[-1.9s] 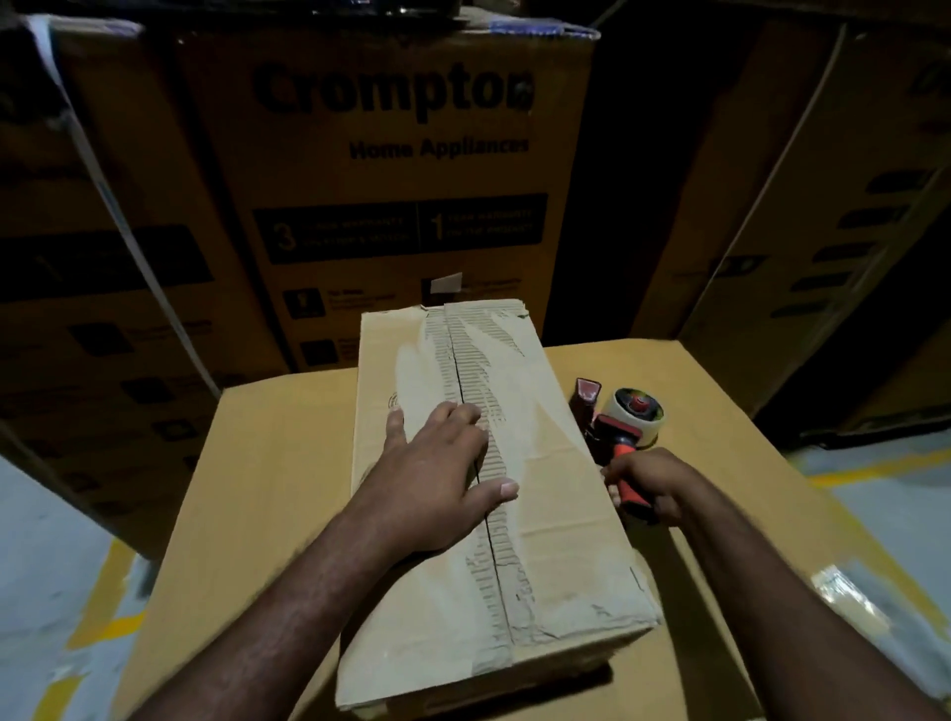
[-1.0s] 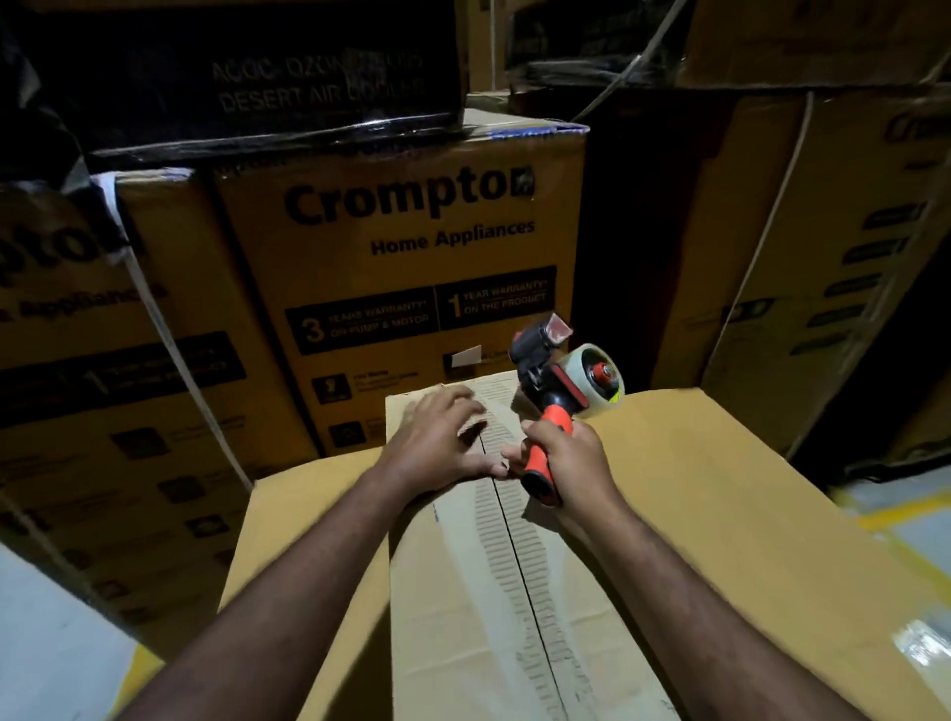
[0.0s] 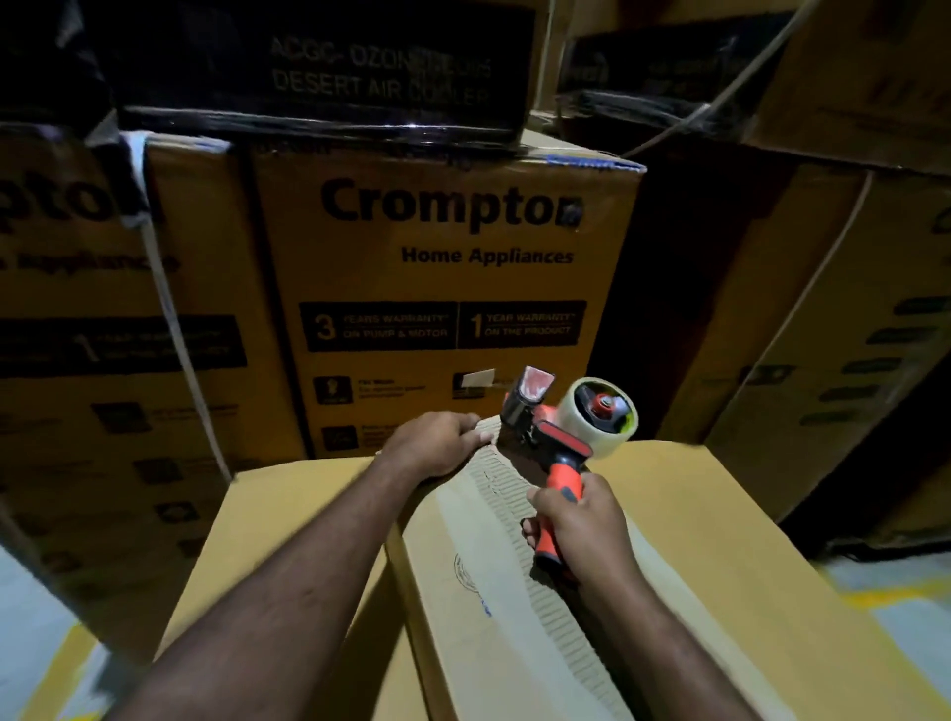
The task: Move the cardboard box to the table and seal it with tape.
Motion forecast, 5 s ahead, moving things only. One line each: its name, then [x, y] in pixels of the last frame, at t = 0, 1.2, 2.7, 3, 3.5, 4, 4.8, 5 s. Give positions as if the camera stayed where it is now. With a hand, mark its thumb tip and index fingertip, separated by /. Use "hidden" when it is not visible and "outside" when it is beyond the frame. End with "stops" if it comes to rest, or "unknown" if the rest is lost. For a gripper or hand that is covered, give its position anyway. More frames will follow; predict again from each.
small cardboard box: [542, 580] [535, 545] [535, 545] [535, 545] [535, 545] [535, 545] [539, 564] [544, 575]
red and black tape dispenser: [568, 439] [547, 373] [508, 414] [521, 414] [506, 413] [512, 417] [511, 426] [528, 457]
left hand: [490, 431]/[481, 425] [465, 331]/[495, 375] [466, 423]/[472, 424] [462, 426]/[466, 428] [468, 417]/[461, 427] [467, 426]/[465, 434] [463, 428]/[465, 437] [480, 435]/[470, 441]
right hand: [530, 493]/[551, 489] [530, 450]/[567, 411] [503, 499]/[537, 454] [510, 496]/[543, 465] [502, 499]/[533, 457] [515, 503]/[540, 462] [531, 500]/[542, 480] [556, 536]/[570, 519]

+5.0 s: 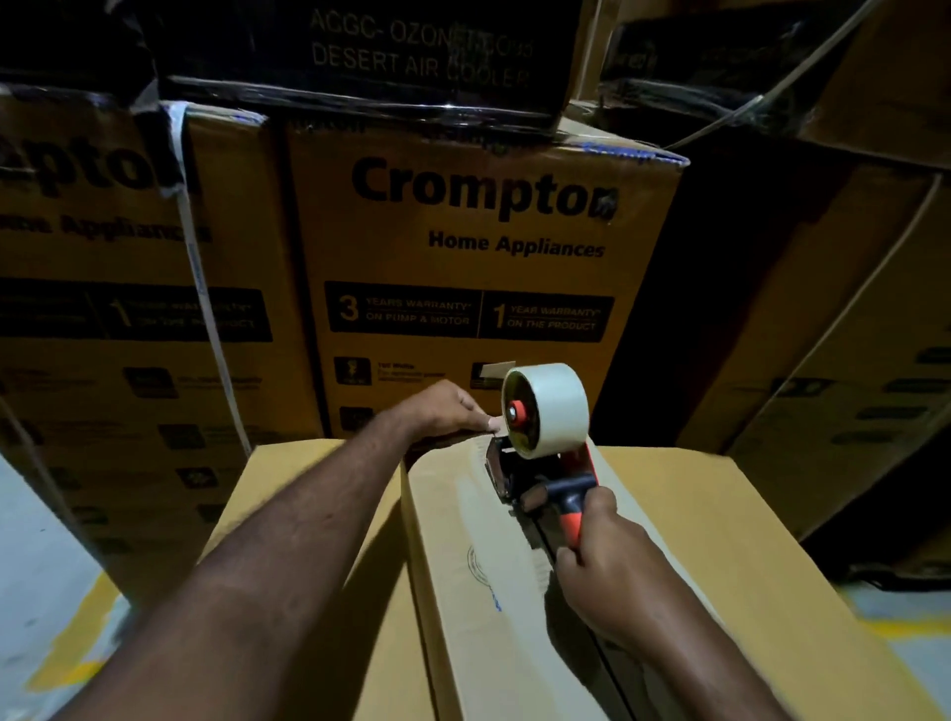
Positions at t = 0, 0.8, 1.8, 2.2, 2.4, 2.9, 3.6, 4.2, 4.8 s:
small cardboard box: [550, 572] [562, 585] [574, 689] outside outside outside outside [611, 660] [616, 680]
red and black tape dispenser: [542, 452] [561, 476] [627, 575] [661, 617] [690, 669] outside [758, 711] outside outside
left hand: [495, 427]/[485, 431] [507, 402]/[480, 431] outside/[611, 698] outside outside outside/[634, 688] outside/[580, 599] outside/[592, 559] outside/[657, 613]
right hand: [565, 535]/[581, 519] [579, 551]/[607, 542] [644, 683]/[674, 648] outside/[709, 670] outside outside outside/[787, 702] outside outside

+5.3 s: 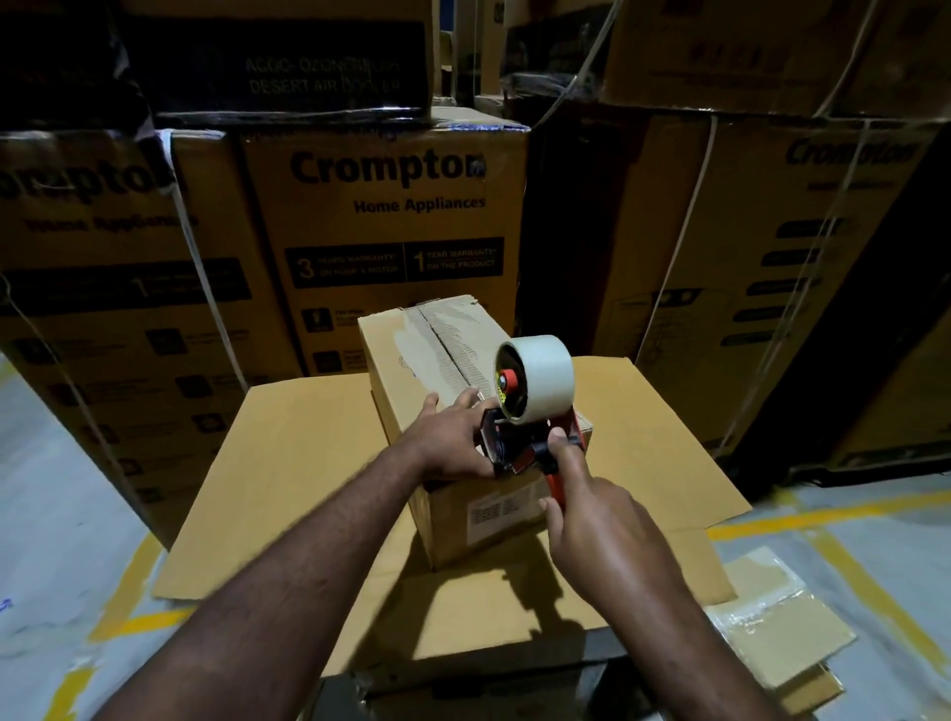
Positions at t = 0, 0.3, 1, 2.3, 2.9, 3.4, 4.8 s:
small cardboard box: [458, 416] [457, 413] [462, 414] [460, 414] [461, 404] [479, 412] [496, 434]
red and black tape dispenser: [532, 413] [542, 424] [554, 468] [548, 486] [614, 452] [614, 389] [555, 344]
left hand: [497, 469]/[505, 408] [499, 468]/[511, 407] [482, 476]/[520, 437] [506, 465]/[513, 449] [519, 457]/[509, 423] [495, 474]/[500, 436] [506, 309]/[500, 297]
right hand: [541, 488]/[564, 413] [549, 500]/[569, 427] [562, 549]/[591, 473] [548, 561]/[575, 493] [599, 526]/[632, 468] [599, 463]/[637, 400] [538, 382]/[569, 347]

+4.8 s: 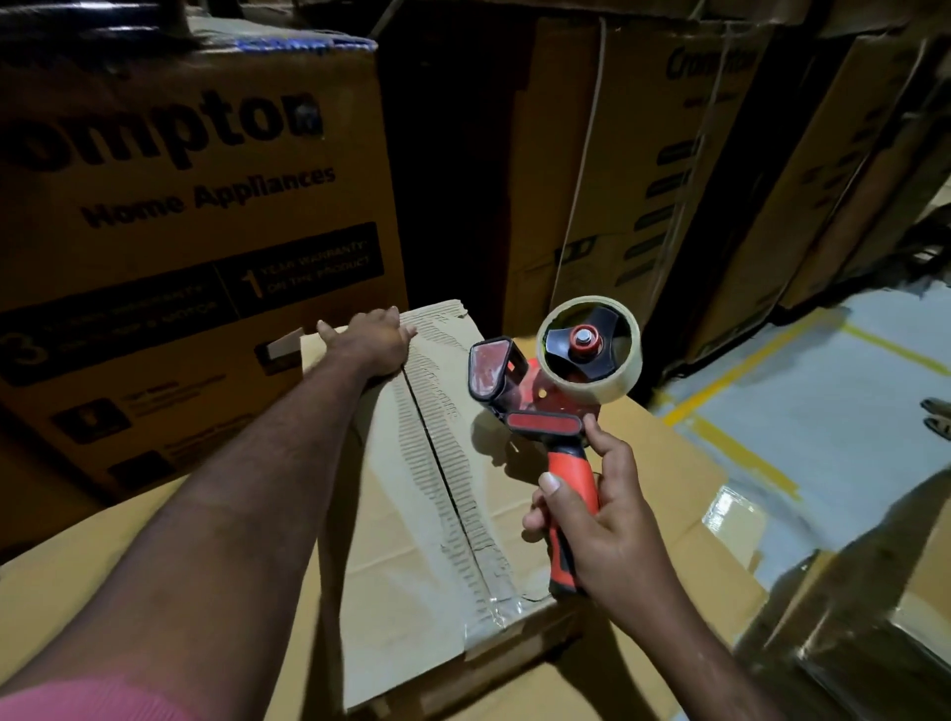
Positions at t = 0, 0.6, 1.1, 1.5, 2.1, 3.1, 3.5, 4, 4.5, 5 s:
small cardboard box: [443, 491] [449, 504] [463, 511] [458, 502] [448, 520] [437, 511] [437, 511] [437, 511] [437, 511] [428, 510]
red and black tape dispenser: [553, 409] [595, 420] [552, 461] [431, 554] [400, 520] [219, 676] [298, 706] outside outside [260, 687]
left hand: [409, 325]/[392, 307] [495, 456]/[465, 405] [451, 634]/[452, 602] [325, 570]/[324, 545] [227, 594]/[236, 548] [147, 665]/[155, 656] [119, 616]/[147, 631] [105, 591]/[143, 603] [129, 601]/[135, 652] [115, 608]/[125, 581]
right hand: [547, 476]/[578, 410] [562, 482]/[612, 425] [530, 547]/[553, 466] [438, 641]/[449, 534] [431, 644]/[437, 503] outside/[293, 671] outside/[332, 708] outside outside/[292, 715] outside/[294, 707]

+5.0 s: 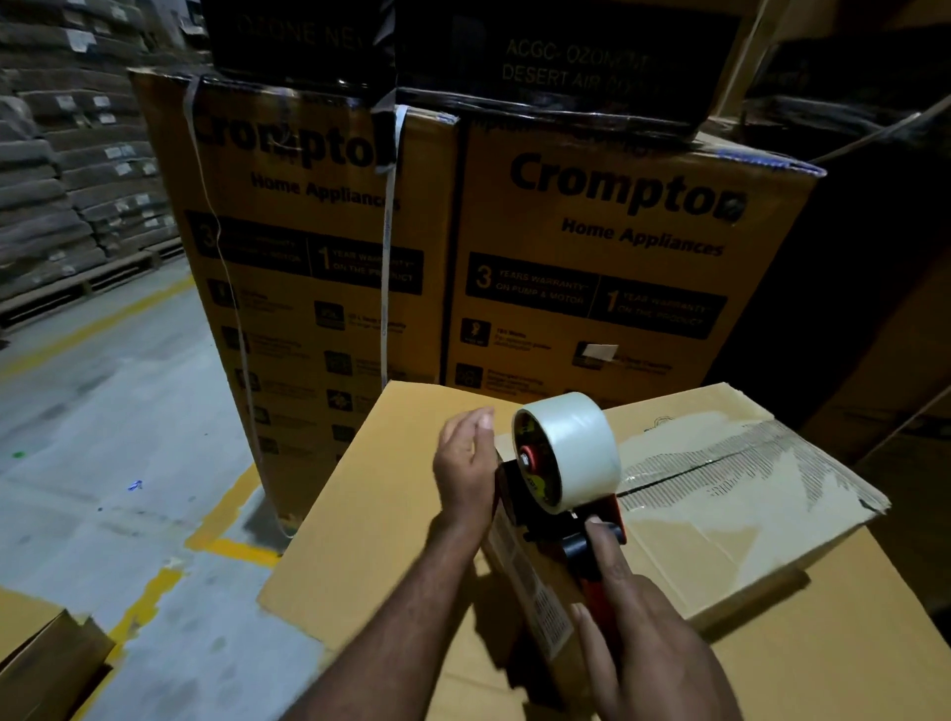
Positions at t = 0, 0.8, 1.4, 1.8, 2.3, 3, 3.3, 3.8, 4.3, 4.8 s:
small cardboard box: [676, 505] [660, 491] [666, 512] [672, 523] [689, 533] [669, 522] [672, 523] [677, 533] [688, 541] [671, 515]
red and black tape dispenser: [568, 494] [557, 457] [563, 491] [620, 561] [646, 617] [703, 673] [710, 686] outside [700, 701] [737, 700]
left hand: [482, 420]/[487, 412] [509, 415]/[525, 414] [547, 449]/[533, 420] [552, 447]/[544, 414] [615, 533]/[593, 458] [600, 533]/[605, 525] [608, 534]/[608, 535] [613, 533]/[618, 528] [658, 632]/[648, 563] [628, 600]/[636, 567]
right hand: [554, 642]/[581, 516] [565, 555]/[583, 453] [602, 606]/[597, 483] [657, 688]/[665, 552] outside/[714, 617] outside/[770, 697] outside outside outside outside/[774, 706]

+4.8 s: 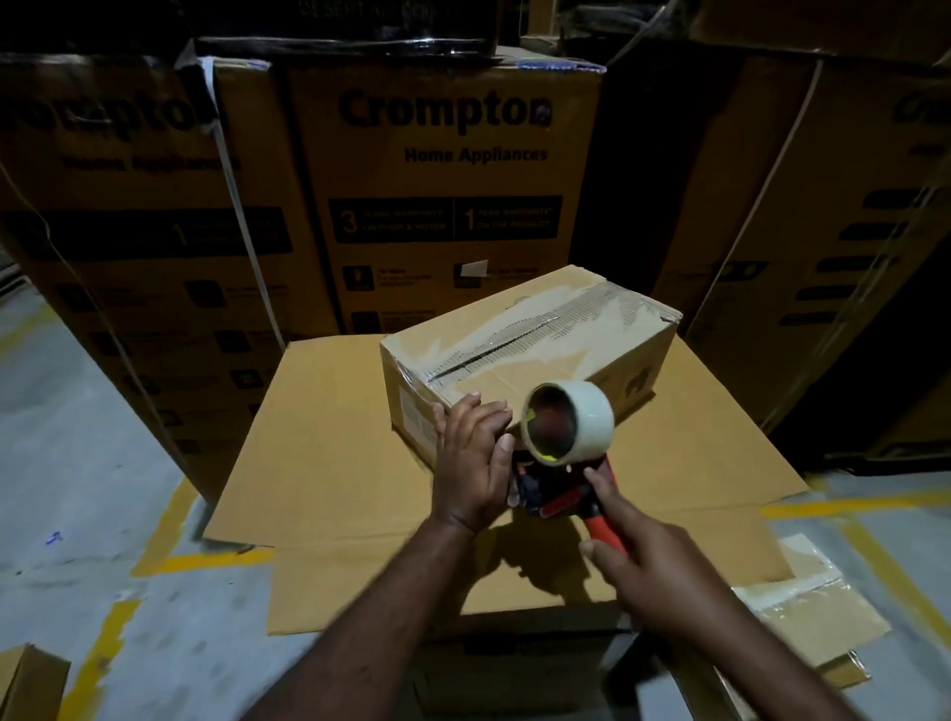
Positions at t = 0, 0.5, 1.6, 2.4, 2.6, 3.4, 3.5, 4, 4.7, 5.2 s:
red and black tape dispenser: [568, 461] [535, 320] [447, 300] [456, 304] [464, 304] [456, 301] [450, 302] [619, 268] [779, 292] [753, 262]
left hand: [500, 433]/[506, 412] [431, 406]/[412, 372] [384, 320]/[369, 312] [432, 391]/[418, 363] [401, 369]/[382, 341] [385, 308]/[395, 294] [386, 305]/[407, 297] [574, 320]/[569, 319] [654, 280]/[661, 294] [679, 247]/[684, 278]
right hand: [581, 535]/[589, 455] [536, 385]/[571, 305] [439, 343]/[467, 293] [440, 342]/[473, 297] [449, 342]/[478, 295] [441, 342]/[470, 294] [433, 337]/[461, 293] [589, 302]/[642, 266] [750, 332]/[794, 291] [724, 329]/[776, 285]

